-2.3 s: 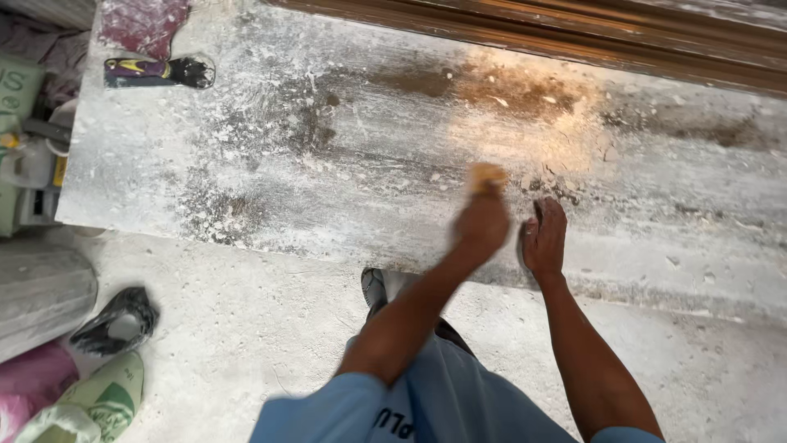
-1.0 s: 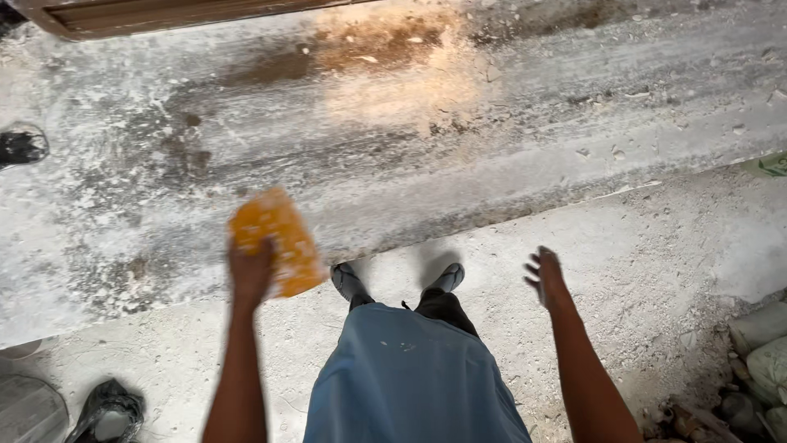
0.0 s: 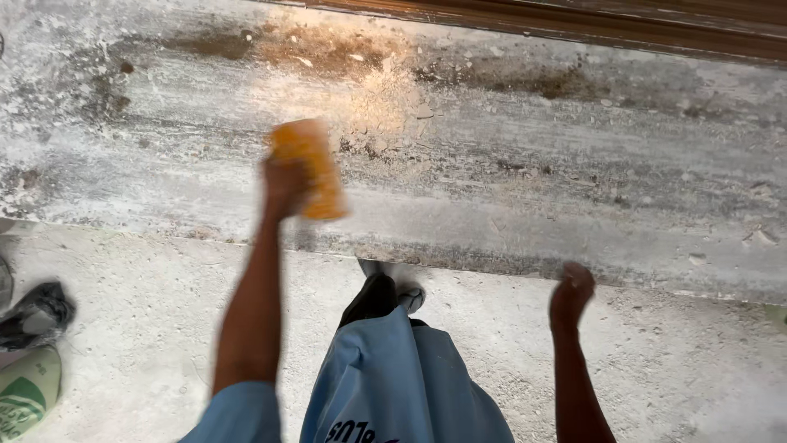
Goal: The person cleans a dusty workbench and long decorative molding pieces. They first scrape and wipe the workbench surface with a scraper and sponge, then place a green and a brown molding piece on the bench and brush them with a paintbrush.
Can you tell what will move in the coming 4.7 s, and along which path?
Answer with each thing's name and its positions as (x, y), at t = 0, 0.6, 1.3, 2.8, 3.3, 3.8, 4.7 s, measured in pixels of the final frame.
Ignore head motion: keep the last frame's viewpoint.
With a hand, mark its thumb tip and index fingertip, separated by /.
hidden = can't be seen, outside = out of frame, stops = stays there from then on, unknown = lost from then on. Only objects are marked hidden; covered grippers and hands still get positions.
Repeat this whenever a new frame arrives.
orange plastic scraper: (309, 170) (228, 111) (260, 27) (400, 172) (597, 164) (536, 227) (734, 245)
left hand: (309, 172)/(301, 174) (240, 95)/(241, 91) (293, 37)/(286, 26) (410, 151)/(404, 150) (589, 145)/(580, 132) (548, 235)/(525, 216) (723, 236)/(711, 240)
right hand: (570, 265)/(563, 266) (485, 201)/(500, 185) (529, 187)/(543, 167) (669, 234)/(680, 215) (679, 233)/(702, 216) (680, 284)/(640, 285) outside/(746, 295)

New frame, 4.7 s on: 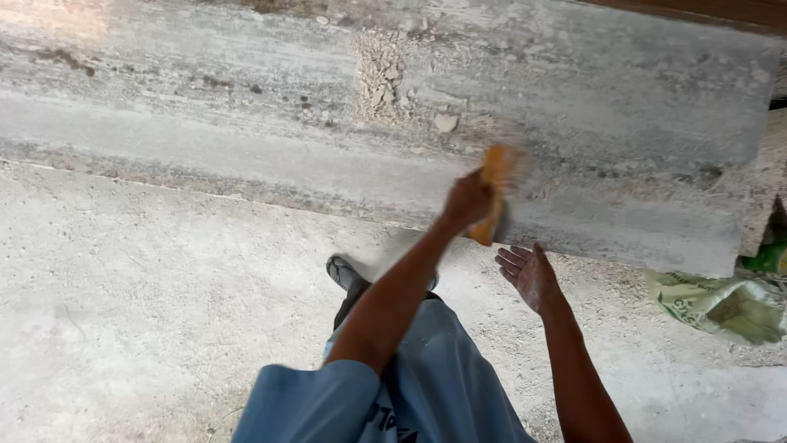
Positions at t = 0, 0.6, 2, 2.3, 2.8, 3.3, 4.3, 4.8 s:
orange plastic scraper: (491, 193) (299, 128) outside (519, 56) (381, 72) (562, 79) (415, 181) (583, 198)
left hand: (478, 183)/(472, 188) (297, 121)/(289, 106) (314, 6)/outside (526, 54)/(520, 42) (389, 62)/(387, 62) (556, 74)/(542, 63) (416, 177)/(416, 177) (582, 195)/(571, 190)
right hand: (538, 245)/(511, 249) (577, 249)/(571, 240) (509, 191)/(528, 172) (525, 184)/(543, 163) (685, 242)/(710, 235) (699, 194)/(704, 176) (671, 302)/(658, 300) (649, 272)/(598, 276)

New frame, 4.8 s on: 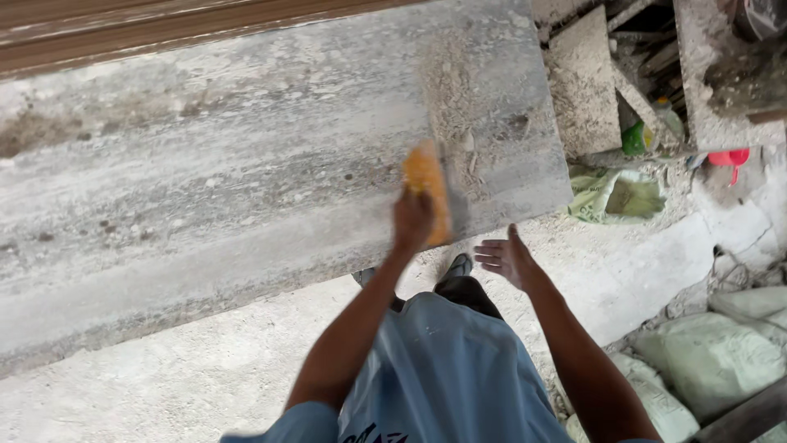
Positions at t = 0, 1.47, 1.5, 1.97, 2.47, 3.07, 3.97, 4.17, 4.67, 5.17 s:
orange plastic scraper: (427, 192) (533, 101) (529, 95) (404, 99) (299, 63) (428, 22) (521, 45) (487, 40) (501, 113) (384, 293)
left hand: (423, 192)/(415, 188) (527, 93)/(509, 82) (517, 92)/(500, 83) (395, 89)/(393, 98) (326, 79)/(322, 99) (446, 50)/(423, 28) (521, 29)/(511, 12) (487, 23)/(481, 9) (475, 131)/(521, 88) (404, 286)/(432, 261)
right hand: (515, 226)/(484, 243) (568, 118)/(558, 120) (566, 117)/(560, 117) (543, 120)/(553, 107) (543, 116)/(552, 105) (538, 118)/(547, 109) (544, 118)/(550, 106) (542, 117)/(548, 108) (544, 116)/(550, 95) (435, 265)/(425, 259)

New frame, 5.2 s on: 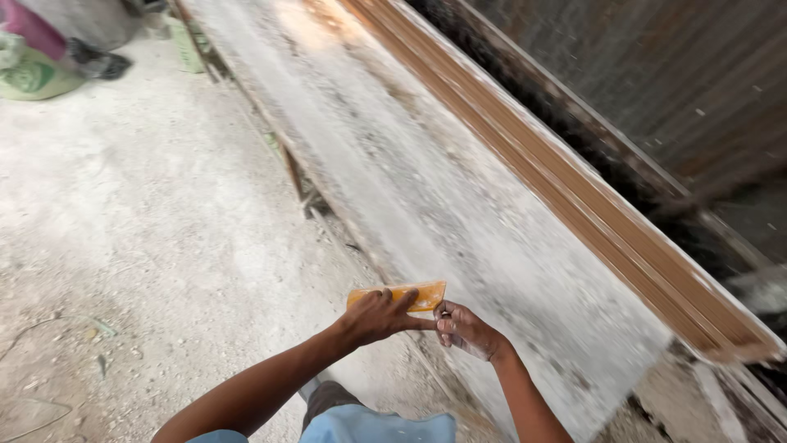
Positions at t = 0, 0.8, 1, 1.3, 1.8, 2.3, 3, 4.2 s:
orange plastic scraper: (397, 298) (154, 198) (148, 154) (99, 84) (68, 31) outside outside outside
left hand: (404, 318)/(439, 325) (180, 213)/(207, 193) (170, 172)/(192, 151) (106, 114)/(107, 78) (61, 30)/(68, 31) outside outside outside
right hand: (439, 325)/(435, 322) (200, 192)/(212, 193) (191, 151)/(203, 154) (199, 82)/(207, 90) (206, 25)/(209, 33) outside/(228, 7) outside outside

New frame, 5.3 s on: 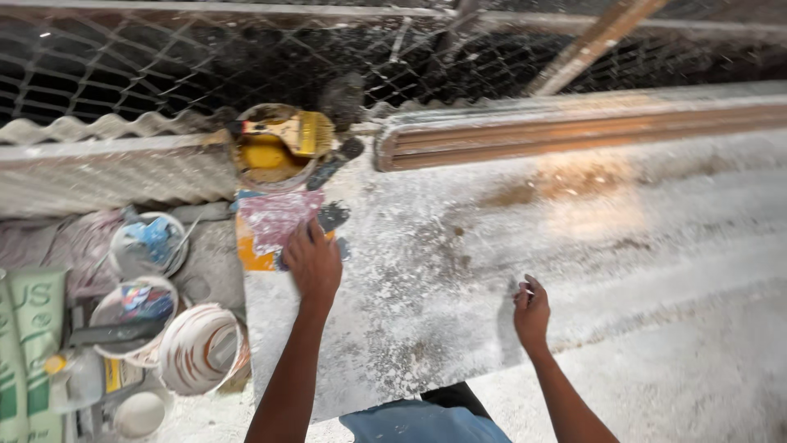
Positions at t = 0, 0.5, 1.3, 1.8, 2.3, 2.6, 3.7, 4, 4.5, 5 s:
long brown molding: (590, 133) (629, 133) (654, 194) (652, 228) (668, 291) (647, 299) (610, 300) (599, 304) (626, 305) (633, 302)
left hand: (334, 242)/(312, 219) (418, 132)/(411, 112) (429, 244)/(441, 220) (429, 316)/(443, 283) (391, 321)/(398, 301) (411, 354)/(406, 340) (464, 309)/(433, 308) (430, 320)/(409, 302) (483, 315)/(468, 299) (478, 312)/(462, 296)
right hand: (521, 288)/(525, 278) (599, 324)/(585, 321) (679, 207)/(661, 206) (690, 221)/(681, 225) (692, 275)/(677, 285) (691, 269)/(680, 281) (627, 313)/(614, 313) (595, 325)/(581, 329) (630, 320)/(618, 329) (634, 316)/(625, 328)

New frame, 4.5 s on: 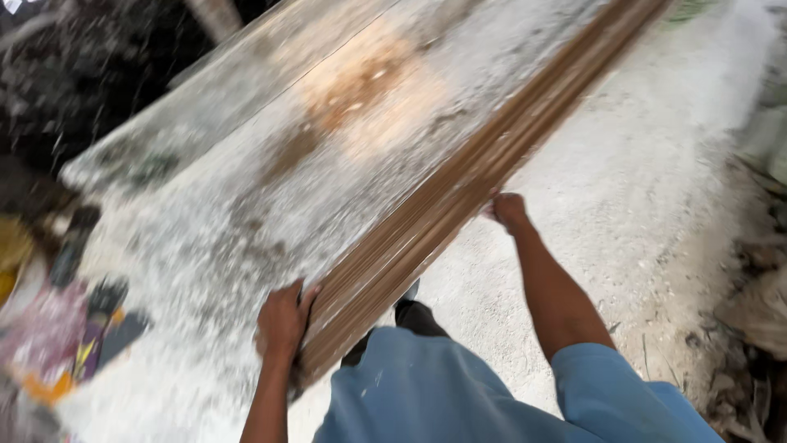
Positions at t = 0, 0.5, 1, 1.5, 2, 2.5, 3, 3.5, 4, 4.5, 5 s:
long brown molding: (473, 178) (478, 171) (468, 172) (560, 72) stops
long green molding: (234, 92) (234, 92) (234, 92) (234, 92) (360, 15) (419, 34) (432, 82) (441, 68) (423, 75) (408, 89) (408, 101)
left hand: (319, 287)/(303, 278) (315, 286)/(297, 279) (301, 266)/(276, 246) (229, 154)/(193, 132) (230, 98)/(204, 97) (287, 187)/(288, 183) (289, 242)/(281, 243) (330, 191)/(333, 184) (335, 196)/(352, 180) (321, 194)/(322, 174) (252, 247)/(254, 260)
right hand: (493, 186)/(489, 201) (492, 181)/(491, 197) (494, 178)/(530, 175) (424, 142)/(425, 136) (447, 47)/(443, 48) (457, 16)/(453, 22) (458, 90)/(463, 103) (503, 59)/(493, 66) (504, 56)/(500, 69) (377, 85)/(382, 96) (346, 105)/(354, 104)

